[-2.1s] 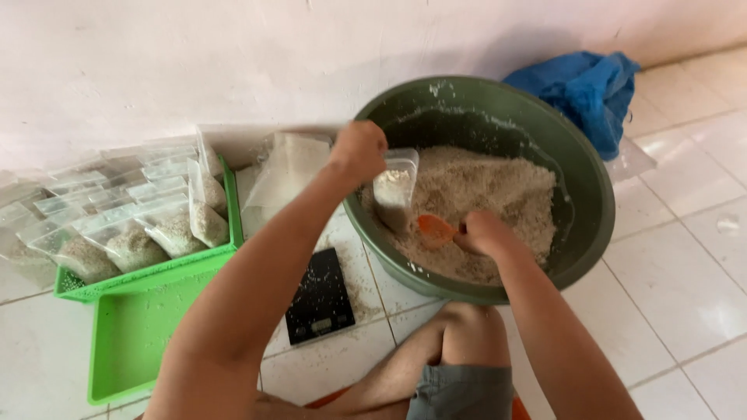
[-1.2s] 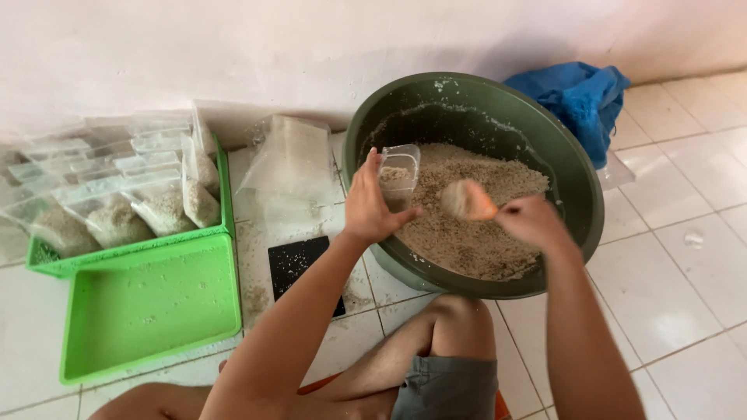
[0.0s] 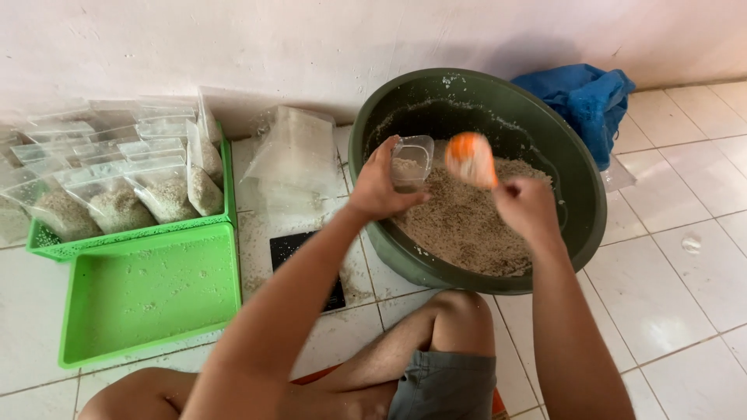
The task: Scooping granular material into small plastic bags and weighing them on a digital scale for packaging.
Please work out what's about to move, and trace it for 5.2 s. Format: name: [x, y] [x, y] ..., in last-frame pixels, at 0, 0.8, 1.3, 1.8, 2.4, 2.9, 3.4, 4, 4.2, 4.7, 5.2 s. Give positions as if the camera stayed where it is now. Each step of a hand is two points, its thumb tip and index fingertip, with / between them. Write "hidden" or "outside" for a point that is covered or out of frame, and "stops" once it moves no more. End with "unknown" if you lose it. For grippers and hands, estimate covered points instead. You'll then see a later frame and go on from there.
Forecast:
orange plastic scoop: [476, 163] [456, 236] stops
clear zip bag with granules: [409, 167] [420, 166] [363, 149] [301, 253] [303, 257] [303, 286] [301, 248] [297, 256] [297, 265] stops
left hand: [424, 199]/[394, 136] [413, 138]/[413, 133] [328, 117]/[331, 110] [281, 244]/[281, 243] [283, 257]/[282, 250] [276, 284]/[273, 283] [289, 261]/[286, 229] [282, 253]/[281, 248] [278, 263]/[277, 256] [277, 275]/[273, 264] [278, 281]/[272, 267]
right hand: [493, 193]/[496, 196] [451, 175]/[472, 155] [410, 147]/[416, 146] [326, 238]/[328, 240] [329, 254]/[330, 242] [320, 290]/[325, 267] [320, 256]/[316, 240] [318, 248]/[320, 246] [319, 251]/[318, 248] [318, 258]/[315, 243] [324, 263]/[322, 245]

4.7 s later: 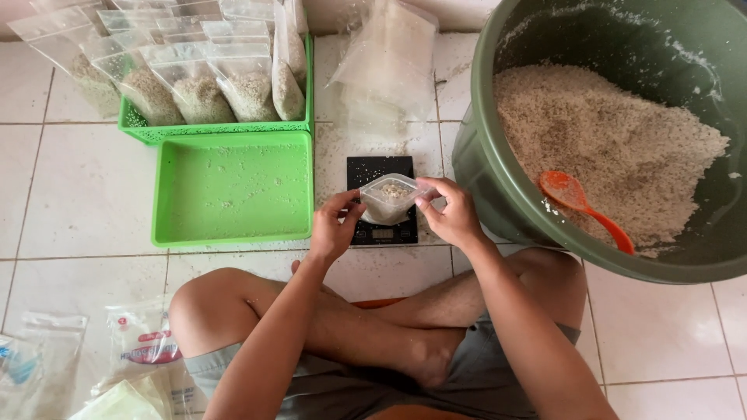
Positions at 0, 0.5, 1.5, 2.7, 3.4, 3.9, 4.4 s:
clear zip bag with granules: [388, 198] [388, 198] [388, 212] stops
left hand: [363, 206]/[360, 193] [361, 212]/[357, 196] [387, 206]/[388, 159] [365, 204]/[360, 182] [377, 208]/[376, 177] stops
right hand: [414, 198]/[414, 180] [417, 204]/[419, 183] [401, 207]/[397, 187] [409, 209]/[399, 184] [408, 209]/[396, 180] [402, 210]/[393, 181] [397, 210]/[386, 178]

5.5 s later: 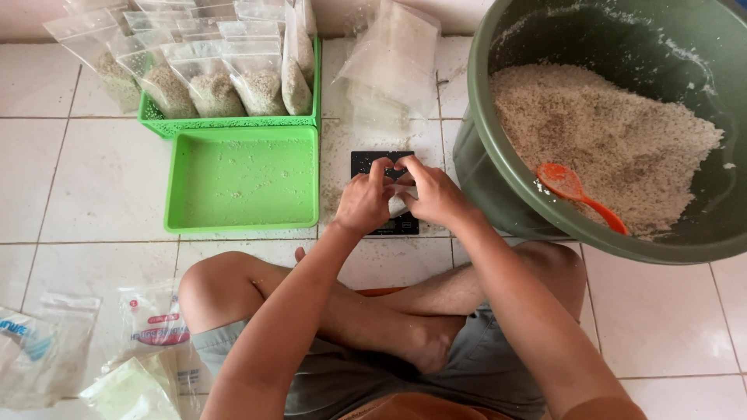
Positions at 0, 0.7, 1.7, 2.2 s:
left hand: [391, 192]/[390, 166] [370, 195]/[362, 158] [365, 196]/[356, 171] [371, 196]/[366, 170]
right hand: [400, 195]/[396, 169] [418, 190]/[420, 168] [413, 196]/[412, 171] [408, 196]/[411, 172]

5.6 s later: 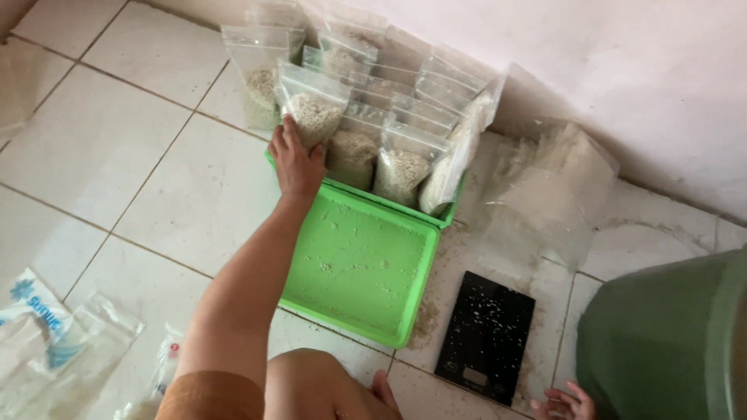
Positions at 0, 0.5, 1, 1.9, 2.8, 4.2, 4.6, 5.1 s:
clear zip bag with granules: [312, 111] [329, 133] stops
empty clear zip bag: hidden hidden [570, 195] [575, 194] [564, 348] outside outside outside
left hand: [318, 148]/[289, 116] [514, 285]/[520, 269] [541, 237]/[548, 233] [555, 226]/[545, 228] [509, 327]/[516, 334] outside outside outside
right hand: [536, 406]/[571, 384] [542, 399]/[572, 376] [544, 405]/[567, 377] [543, 399]/[564, 371] outside/[611, 407] outside outside outside

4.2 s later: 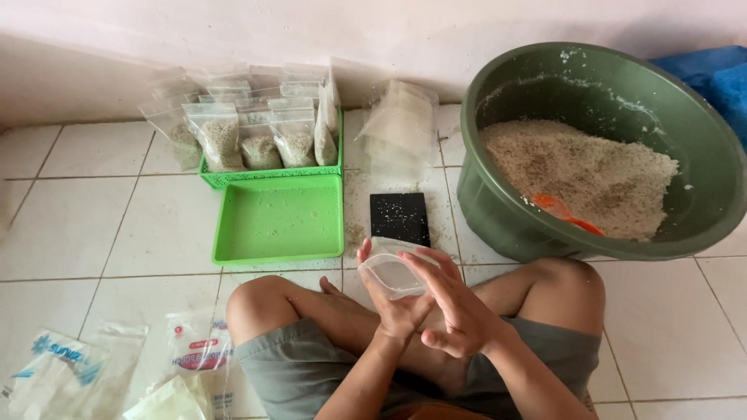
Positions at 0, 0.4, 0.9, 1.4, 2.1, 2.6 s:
orange plastic scoop: [563, 213] [563, 213] [563, 213] [541, 222] [601, 150] [546, 175]
empty clear zip bag: [394, 270] [396, 262] [374, 247] [525, 127] [511, 135] [519, 137]
left hand: [442, 288]/[367, 246] [431, 279]/[370, 244] [409, 262]/[347, 227] [521, 163]/[517, 86] [518, 167]/[496, 104] [523, 169]/[500, 112]
right hand: [423, 336]/[405, 260] [411, 273]/[407, 238] [477, 206]/[472, 190] [546, 219]/[562, 233] [619, 155]/[628, 175] [561, 176]/[577, 189]

